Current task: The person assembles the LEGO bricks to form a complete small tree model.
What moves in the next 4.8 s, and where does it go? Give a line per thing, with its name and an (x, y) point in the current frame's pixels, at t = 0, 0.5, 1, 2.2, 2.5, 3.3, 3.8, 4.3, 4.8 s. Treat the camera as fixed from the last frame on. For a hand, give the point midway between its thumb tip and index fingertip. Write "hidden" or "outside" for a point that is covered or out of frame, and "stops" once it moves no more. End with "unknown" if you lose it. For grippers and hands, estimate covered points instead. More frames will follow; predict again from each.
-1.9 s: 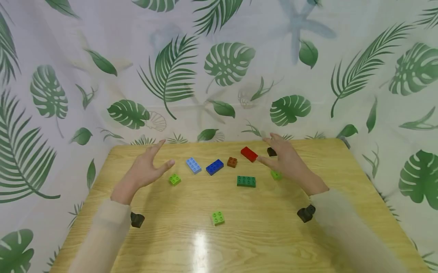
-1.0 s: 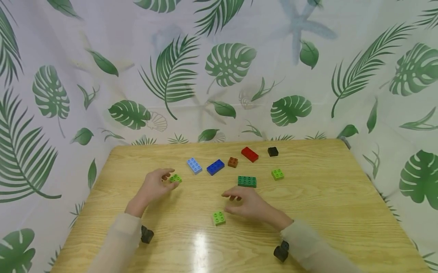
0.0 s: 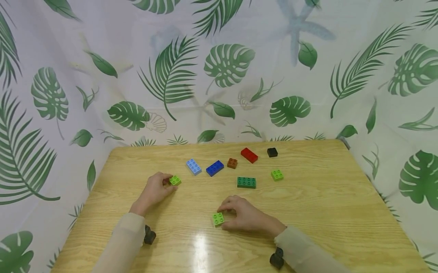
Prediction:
lime green square brick: (175, 180) (187, 183) (202, 191) (218, 208) stops
left hand: (185, 177) (196, 180) (211, 188) (226, 203) stops
right hand: (225, 213) (225, 212) (226, 208) (227, 206) (227, 206) (228, 207) (228, 206) (227, 205) (256, 183)

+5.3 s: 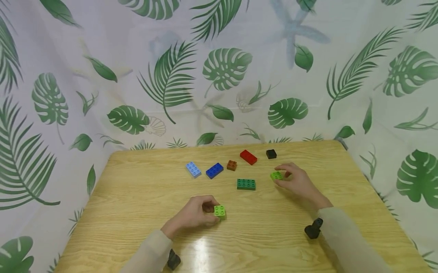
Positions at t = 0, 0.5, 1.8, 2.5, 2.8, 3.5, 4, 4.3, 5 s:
lime green square brick: (276, 176) (276, 176) (254, 183) (232, 198) (226, 203) (220, 207) stops
right hand: (277, 172) (277, 172) (257, 180) (237, 194) (231, 199) (225, 203) stops

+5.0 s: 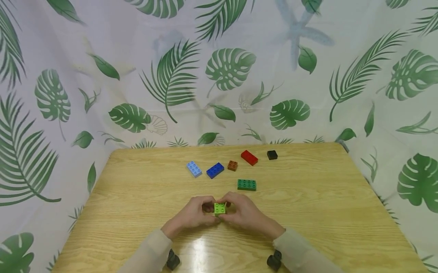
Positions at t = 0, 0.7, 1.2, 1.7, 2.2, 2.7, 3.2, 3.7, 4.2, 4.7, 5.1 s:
light blue rectangular brick: (194, 169) (194, 169) (194, 169) (194, 169) (194, 169) (194, 169) (195, 169) (193, 171) (194, 174) (196, 176) (203, 184)
left hand: (227, 208) (217, 197) (208, 180) (203, 173) (201, 167) (202, 164) (205, 166) (206, 168) (206, 171) (209, 174) (216, 182)

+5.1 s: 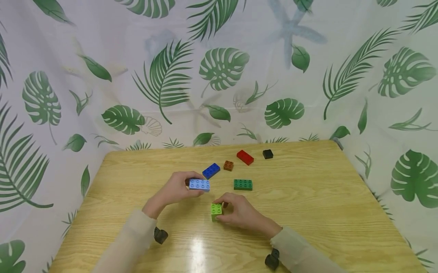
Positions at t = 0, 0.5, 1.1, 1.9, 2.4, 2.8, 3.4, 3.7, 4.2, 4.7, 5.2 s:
light blue rectangular brick: (199, 185) (202, 196) (205, 203) stops
left hand: (213, 182) (214, 193) (218, 199) stops
right hand: (221, 205) (221, 205) (222, 205) (222, 205) (222, 205) (222, 205) (222, 204) (234, 193) (244, 180) stops

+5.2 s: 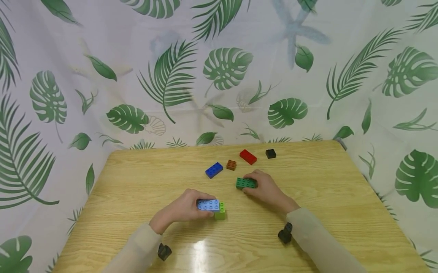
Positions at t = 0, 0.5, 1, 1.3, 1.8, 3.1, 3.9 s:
dark green rectangular brick: (246, 184) (239, 187) (233, 196) (232, 200) (230, 204) stops
right hand: (248, 180) (242, 184) (236, 192) (235, 196) (233, 201) stops

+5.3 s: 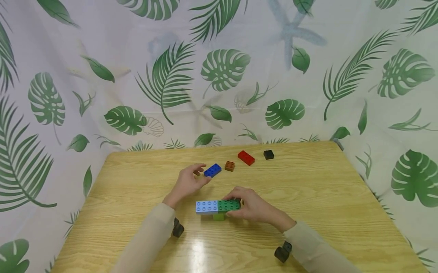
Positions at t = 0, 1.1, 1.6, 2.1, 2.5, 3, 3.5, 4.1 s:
dark blue rectangular brick: (213, 171) (212, 171) (211, 171) (209, 177) (209, 187) (210, 198) (210, 203) (212, 204)
left hand: (216, 169) (216, 171) (215, 171) (213, 176) (212, 185) (212, 195) (213, 199) (214, 201)

